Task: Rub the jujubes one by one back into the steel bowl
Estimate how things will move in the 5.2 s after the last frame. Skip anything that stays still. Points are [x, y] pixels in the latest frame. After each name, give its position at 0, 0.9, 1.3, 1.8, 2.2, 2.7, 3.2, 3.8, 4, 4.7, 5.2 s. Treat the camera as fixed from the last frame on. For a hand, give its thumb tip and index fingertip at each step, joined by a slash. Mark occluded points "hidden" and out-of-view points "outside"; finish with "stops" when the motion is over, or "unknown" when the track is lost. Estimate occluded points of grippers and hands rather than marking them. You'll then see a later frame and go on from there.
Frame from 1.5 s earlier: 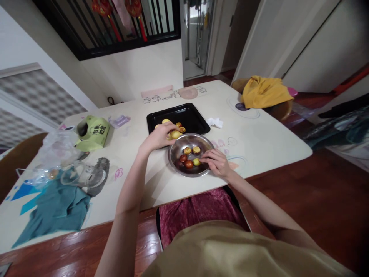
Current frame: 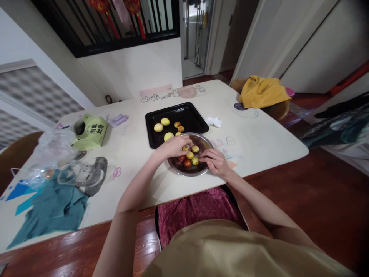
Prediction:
yellow jujube: [178, 134] [177, 133] [175, 133] [176, 127] [197, 150] [199, 152] stops
red-brown mottled jujube: [180, 129] [180, 129] [180, 129] [180, 129] [180, 129] [180, 129] [180, 129] [180, 130] [179, 130] [181, 146] [180, 149]
left hand: [188, 151]/[191, 149] [177, 137]/[180, 132] [177, 137]/[176, 131] [177, 132]/[177, 126] [196, 155]/[198, 149] [199, 156]/[200, 153] [189, 137]/[194, 138] [179, 133]/[183, 129] [179, 134]/[183, 131] [178, 150]/[184, 147] [175, 149]/[182, 149]

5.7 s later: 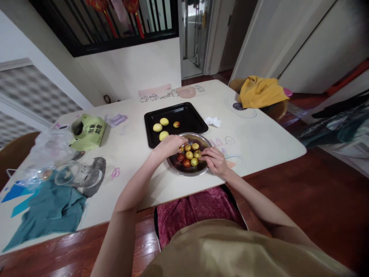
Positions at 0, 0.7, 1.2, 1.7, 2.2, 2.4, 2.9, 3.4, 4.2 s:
yellow jujube with red patches: [176, 124] [177, 123] [175, 130] [191, 143] [201, 156] [201, 158] [199, 161] stops
left hand: [180, 148]/[184, 148] [173, 129]/[182, 125] [175, 132]/[179, 130] [193, 147]/[195, 142] [203, 165]/[203, 155] [201, 165]/[201, 158] [172, 141]/[173, 132] [165, 140]/[168, 134] [165, 135]/[168, 126]

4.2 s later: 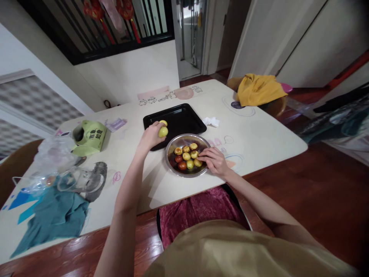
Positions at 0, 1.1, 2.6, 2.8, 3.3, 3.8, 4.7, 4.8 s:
large yellow oval fruit: [163, 132] [190, 148] stops
large yellow oval fruit: [156, 129] [156, 129] [175, 143] [178, 147] [178, 152] stops
left hand: [163, 137]/[166, 128] [189, 145]/[189, 137] [178, 149]/[177, 142] [179, 152]/[177, 146] [180, 161]/[179, 149] [170, 131]/[172, 120] [159, 133]/[164, 125] [160, 133]/[162, 126]

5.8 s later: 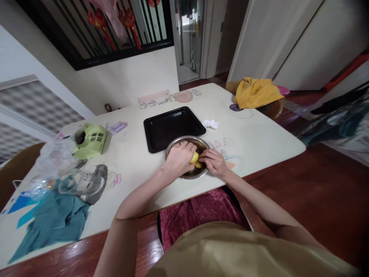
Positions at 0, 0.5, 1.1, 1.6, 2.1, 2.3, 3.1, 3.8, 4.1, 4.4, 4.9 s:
steel bowl: [188, 157] [188, 157] [188, 157] [188, 157] [188, 157] [188, 157] [190, 157] [180, 126] [176, 124] [174, 123] [175, 119]
large yellow oval fruit: [194, 157] [194, 159] [160, 139] stops
left hand: [192, 162]/[192, 152] [195, 166]/[193, 154] [191, 161]/[186, 150] [168, 126]/[169, 129] [167, 152]/[171, 148] [170, 156]/[174, 149] [174, 161]/[178, 149] [167, 152]/[164, 139] [171, 152]/[167, 138] [174, 154]/[172, 140] [175, 155]/[173, 142]
right hand: [205, 160]/[197, 162] [206, 161]/[198, 162] [206, 161]/[198, 162] [208, 155]/[200, 150] [208, 154]/[200, 150] [208, 154]/[199, 150] [202, 157]/[202, 159] [192, 125]/[190, 126] [187, 119]/[185, 119] [183, 114]/[182, 114] [182, 110]/[183, 107]

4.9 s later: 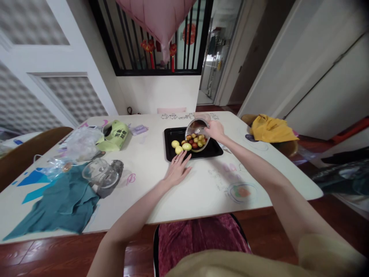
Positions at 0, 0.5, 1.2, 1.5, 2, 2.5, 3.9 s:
steel bowl: [197, 135] [206, 134] [224, 139] [208, 178] stops
yellow-green jujube: [207, 185] [207, 185] [207, 185] [207, 185] [207, 185] [199, 150] [205, 166]
left hand: [191, 168]/[191, 155] [191, 167]/[191, 156] [190, 166]/[190, 154] [184, 160]/[186, 151] [184, 163]/[192, 159] [188, 164]/[196, 164] [189, 169]/[198, 168]
right hand: [205, 128]/[205, 126] [214, 127]/[212, 125] [237, 135]/[233, 131] [218, 167]/[213, 166] [208, 152]/[205, 153] [198, 155]/[193, 156] [204, 173]/[199, 175]

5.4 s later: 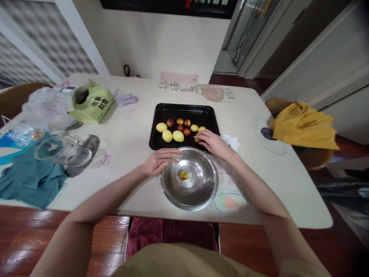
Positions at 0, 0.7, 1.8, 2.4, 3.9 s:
yellow jujube: [202, 129] [202, 129] [201, 131] [202, 136] [189, 164]
yellow jujube with red patches: [198, 138] [186, 163] [183, 164] stops
right hand: [199, 142]/[191, 139] [191, 167]/[181, 169] [205, 136]/[199, 125] [204, 140]/[198, 135] [191, 168]/[186, 164]

